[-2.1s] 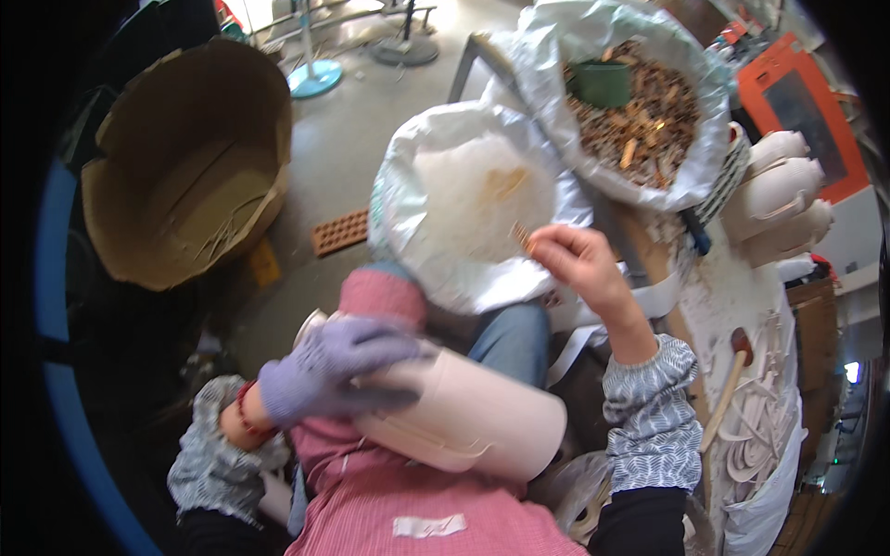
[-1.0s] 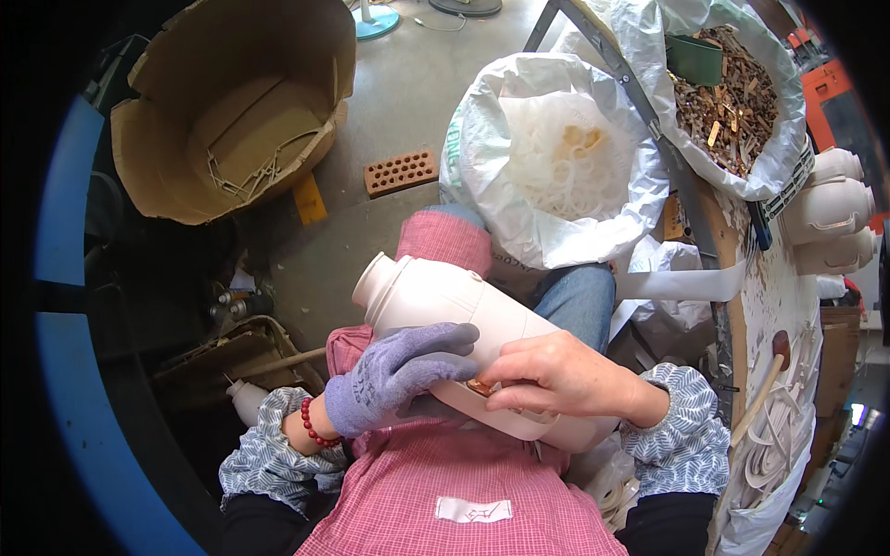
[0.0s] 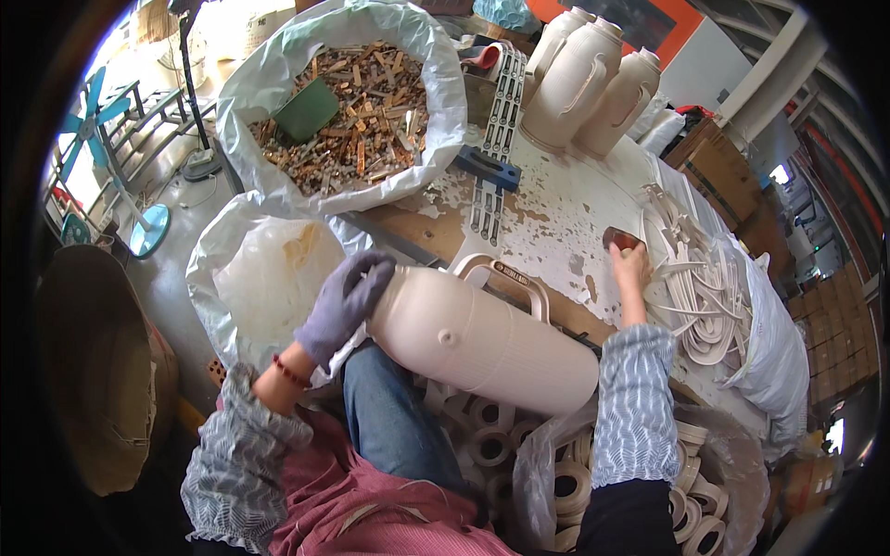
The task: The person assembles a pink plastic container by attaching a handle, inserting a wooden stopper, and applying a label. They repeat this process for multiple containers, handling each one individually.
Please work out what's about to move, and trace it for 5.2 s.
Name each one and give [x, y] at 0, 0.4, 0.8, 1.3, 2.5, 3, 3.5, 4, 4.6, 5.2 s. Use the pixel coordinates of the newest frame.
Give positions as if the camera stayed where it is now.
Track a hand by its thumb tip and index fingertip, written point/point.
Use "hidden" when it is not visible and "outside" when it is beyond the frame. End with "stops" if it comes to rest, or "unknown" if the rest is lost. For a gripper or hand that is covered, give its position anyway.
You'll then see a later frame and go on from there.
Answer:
pink plastic thermos body: [476, 341] [479, 331] [461, 324] [289, 446] [330, 401] [304, 424] [307, 426] [293, 407] [275, 402] [292, 412]
copper name plate: [513, 274] [490, 254] [484, 247] [274, 367] [257, 334] [221, 379] [214, 365] [208, 351] [203, 320] [255, 394]
wooden-handled mallet: [624, 250] [541, 255] [532, 205] [599, 235] stops
pink threaded base cap: hidden hidden hidden hidden [452, 369] [430, 379] [396, 398] [419, 372] [423, 340] [415, 333]
left hand: [380, 281]/[381, 267] [375, 244]/[379, 244] [356, 262]/[364, 227] [199, 348]/[203, 325] [182, 402]/[208, 403] [177, 450]/[189, 439] [207, 440]/[222, 431] [177, 423]/[187, 412] [140, 433]/[147, 415] [175, 462]/[174, 441]
right hand: [598, 243]/[619, 238] [519, 270]/[528, 254] [555, 196]/[566, 181] [461, 412]/[465, 408] [454, 397]/[471, 358] [433, 403]/[439, 369] [396, 458]/[403, 426] [416, 415]/[421, 372] [423, 364]/[416, 343] [433, 350]/[418, 342]

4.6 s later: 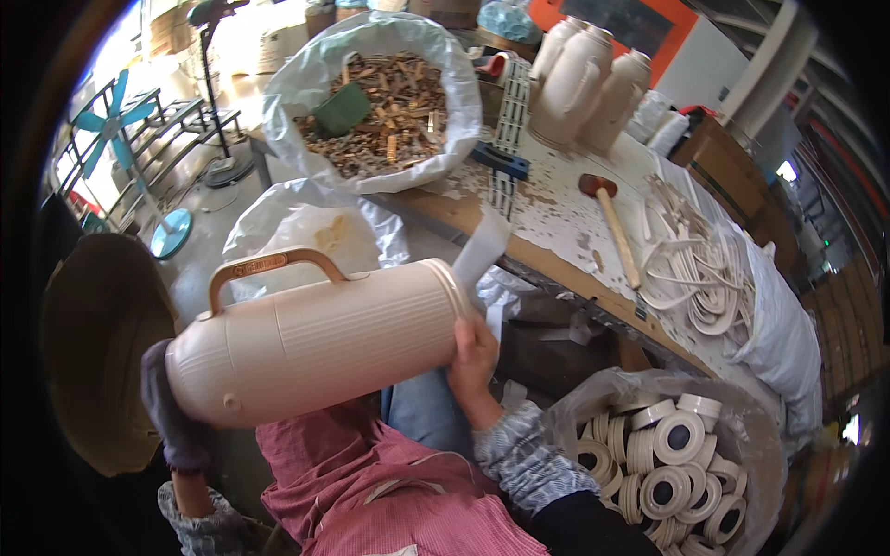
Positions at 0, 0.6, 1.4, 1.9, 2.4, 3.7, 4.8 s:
pink plastic thermos body: [317, 345] [331, 356] [297, 412] [338, 343] [359, 410] [339, 460] [593, 115]
copper name plate: [259, 264] [300, 333] [374, 426] hidden hidden hidden hidden
curved pink carry handle: hidden hidden hidden [648, 276] [567, 287] [285, 313] [622, 107]
left hand: [170, 373]/[181, 358] [199, 412]/[201, 394] [168, 416]/[165, 382] [261, 350]/[248, 317] [386, 501]/[377, 497] [275, 428]/[297, 406] [255, 421]/[251, 407]
right hand: [455, 320]/[449, 302] [467, 297]/[453, 293] [393, 349]/[387, 352] [656, 265]/[652, 254] [574, 279]/[542, 284] [388, 384]/[362, 387] [599, 120]/[621, 125]

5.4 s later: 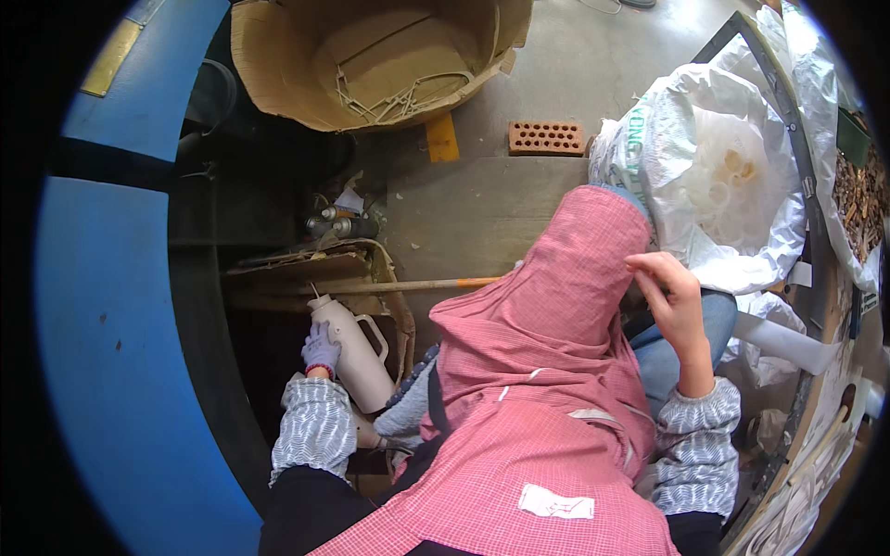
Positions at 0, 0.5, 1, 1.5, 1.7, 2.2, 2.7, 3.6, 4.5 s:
pink plastic thermos body: [353, 356] [353, 354] [411, 303] [625, 266] [569, 162] [863, 241] [782, 310] [753, 323] [659, 284]
translucent gasket ring: hidden hidden hidden hidden [715, 227] [787, 345] [821, 387] hidden hidden
left hand: [338, 344]/[326, 322] [332, 304]/[313, 296] [251, 303]/[180, 198] [535, 218]/[470, 170] outside unknown
right hand: [639, 274]/[633, 261] [611, 297]/[608, 281] [522, 345]/[541, 258] [697, 224]/[699, 215] [723, 234]/[725, 225] [786, 346]/[778, 331] [819, 398]/[830, 357] [739, 409]/[739, 405] [825, 329]/[831, 324]

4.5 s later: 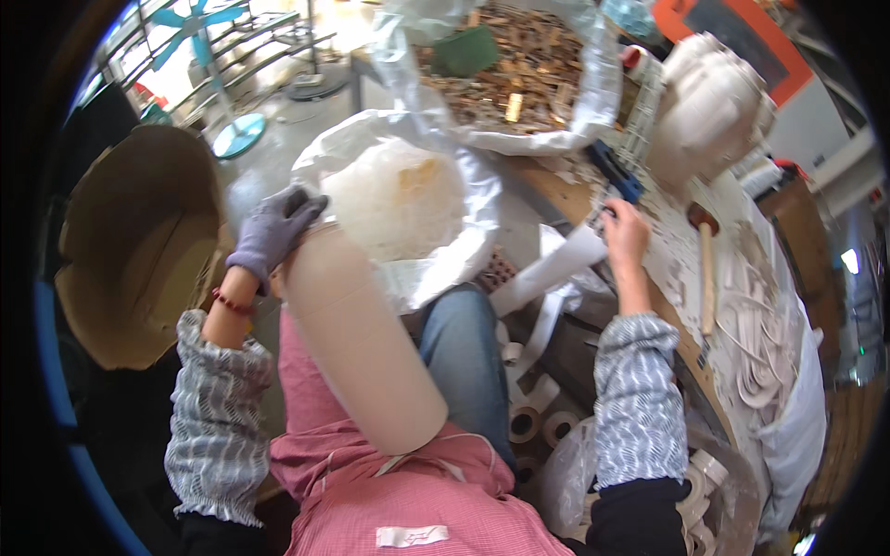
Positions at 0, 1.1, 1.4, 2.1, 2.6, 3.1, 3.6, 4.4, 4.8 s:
pink plastic thermos body: [359, 341] [351, 349] [351, 349] [346, 421] [414, 415] [388, 426] [380, 433] [394, 428] [398, 382]
black logo sticker: [601, 217] [351, 327] [353, 320] hidden hidden hidden hidden hidden hidden
left hand: [327, 203]/[316, 206] [334, 324]/[329, 244] [326, 332]/[322, 243] [288, 390]/[287, 378] [385, 364]/[384, 341] [358, 367]/[361, 348] [363, 377]/[360, 341] [363, 356]/[361, 362] [357, 391]/[360, 356]
right hand: [604, 212]/[606, 203] [368, 316]/[373, 319] [353, 321]/[381, 295] [536, 107]/[522, 105] [529, 103]/[531, 101] [377, 353]/[367, 341] [386, 366]/[381, 353] [394, 359]/[394, 355] [550, 123]/[545, 111]

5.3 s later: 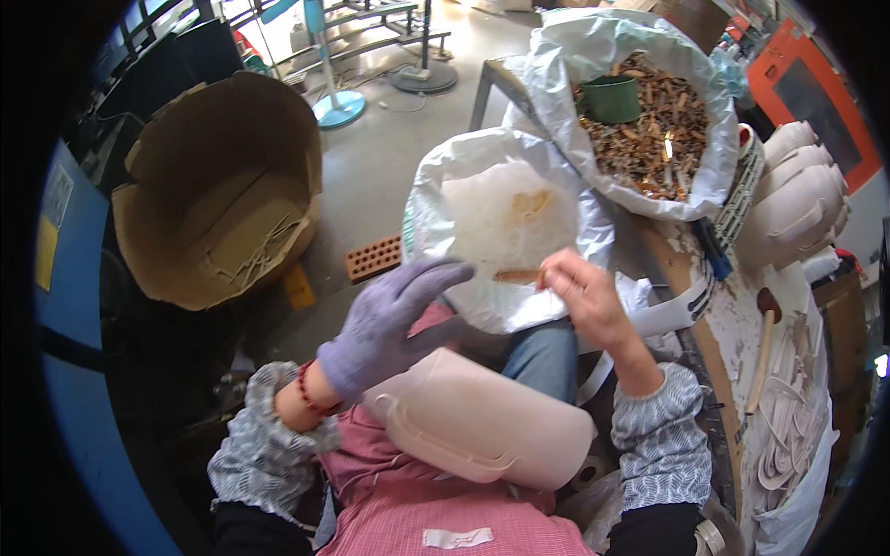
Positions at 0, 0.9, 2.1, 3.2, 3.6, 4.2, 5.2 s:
pink plastic thermos body: [473, 417] [473, 417] [439, 397] [541, 385] [513, 351] [516, 358] [517, 375]
copper name plate: [517, 277] hidden hidden [554, 295] [504, 255] [510, 265] [517, 303]
pink threaded base cap: hidden hidden hidden hidden hidden [607, 536] [661, 414]
left hand: [460, 323]/[469, 275] [436, 409]/[463, 386] [407, 461]/[428, 428] [437, 285]/[450, 282] [383, 282]/[399, 276] [386, 281]/[407, 279] [394, 350]/[404, 316]
right hand: [547, 275]/[542, 281] [451, 389]/[431, 378] [449, 459]/[448, 443] [631, 525]/[648, 518] [613, 537]/[618, 520] [596, 532]/[615, 518] [618, 465]/[651, 437]

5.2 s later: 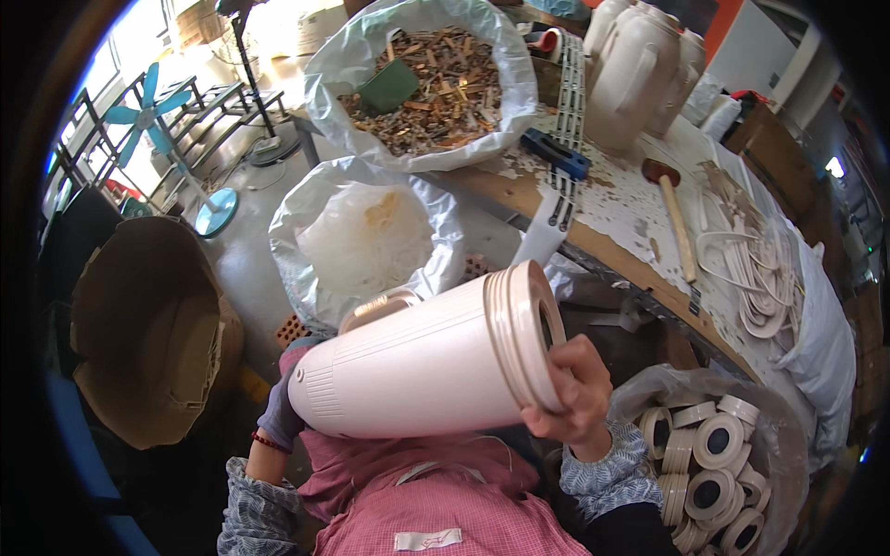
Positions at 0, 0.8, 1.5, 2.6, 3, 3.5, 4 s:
curved pink carry handle: hidden hidden hidden [521, 382] [537, 411] [560, 416] [624, 300]
pink plastic thermos body: [410, 364] [330, 334] [351, 298] [373, 384] [363, 398] [373, 394] [364, 410]
copper name plate: [370, 304] [356, 270] [379, 259] [364, 306] hidden hidden hidden
long white sticker strip: [542, 236] [542, 236] [542, 236] [529, 253] [538, 261] stops
left hand: [322, 393]/[315, 362] [243, 257]/[236, 222] [298, 213]/[275, 220] [342, 425]/[326, 422] [349, 441]/[330, 444] [352, 431]/[330, 436] [373, 456]/[346, 457]
right hand: [515, 405]/[525, 365] [498, 347]/[494, 349] [491, 363]/[493, 361] [559, 364]/[556, 359] [571, 377]/[578, 372] [557, 387]/[566, 386] [591, 354]/[585, 352]

